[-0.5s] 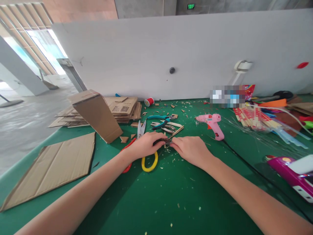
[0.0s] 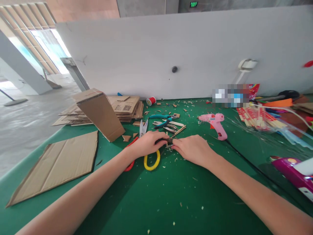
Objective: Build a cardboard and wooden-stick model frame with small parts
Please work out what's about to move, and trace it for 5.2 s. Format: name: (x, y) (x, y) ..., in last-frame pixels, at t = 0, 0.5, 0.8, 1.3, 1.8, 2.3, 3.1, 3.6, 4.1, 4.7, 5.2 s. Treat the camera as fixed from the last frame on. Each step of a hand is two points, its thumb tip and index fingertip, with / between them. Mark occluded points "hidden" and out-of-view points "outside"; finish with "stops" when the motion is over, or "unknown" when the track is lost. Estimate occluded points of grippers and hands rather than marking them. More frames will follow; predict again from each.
left hand: (166, 141)/(170, 140) (165, 142)/(169, 141) (165, 142)/(169, 141) (165, 142)/(169, 141) (163, 143)/(166, 140) (162, 143)/(171, 139) (160, 144)/(168, 141) (160, 143)/(166, 141) (162, 142)/(170, 141) (164, 142)/(174, 140) (165, 143)/(175, 140)

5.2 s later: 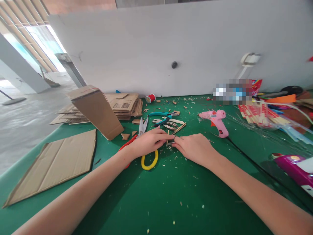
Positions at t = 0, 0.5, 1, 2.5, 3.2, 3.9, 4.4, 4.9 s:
left hand: (164, 140)/(175, 138) (165, 140)/(176, 137) (167, 140)/(177, 136) (166, 140)/(174, 139) (170, 140)/(177, 137) (168, 140)/(178, 136) stops

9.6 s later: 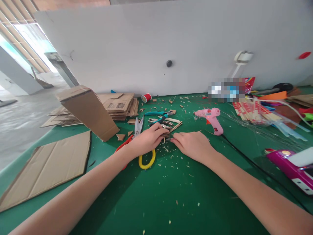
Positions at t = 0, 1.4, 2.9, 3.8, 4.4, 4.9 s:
left hand: (162, 137)/(169, 133) (161, 138)/(165, 137) (160, 138)/(164, 138) (160, 138)/(165, 138) (159, 138)/(163, 139) (161, 138)/(169, 136)

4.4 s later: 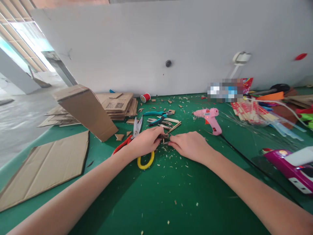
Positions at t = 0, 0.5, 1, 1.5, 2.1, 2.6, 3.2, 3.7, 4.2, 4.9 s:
left hand: (158, 138)/(162, 138) (160, 137)/(168, 136) (160, 137)/(168, 134) (158, 138)/(161, 137) stops

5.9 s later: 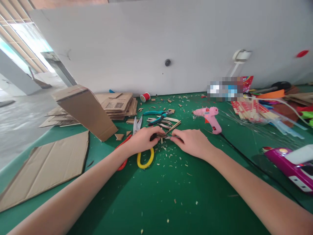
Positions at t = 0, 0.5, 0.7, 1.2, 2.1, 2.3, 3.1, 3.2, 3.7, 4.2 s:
slim metal craft knife: (169, 137) (165, 140) (165, 141) (164, 142) (167, 138) (167, 138) (164, 142) (164, 143) (164, 143) (166, 140)
left hand: (158, 139)/(165, 135) (158, 139)/(161, 136) (158, 140)/(161, 136) (158, 139)/(160, 136) (156, 137)/(163, 132) (156, 137)/(164, 134) (156, 139)/(157, 138) (156, 139)/(157, 138) (156, 138)/(159, 137) (161, 137)/(167, 135)
right hand: (172, 138)/(175, 140) (167, 140)/(172, 141) (166, 141)/(173, 143) (167, 142)/(173, 144) (170, 138)/(175, 140) (170, 138)/(175, 140) (167, 142)/(173, 143) (167, 142)/(174, 144) (167, 142)/(172, 143) (169, 140)/(172, 140)

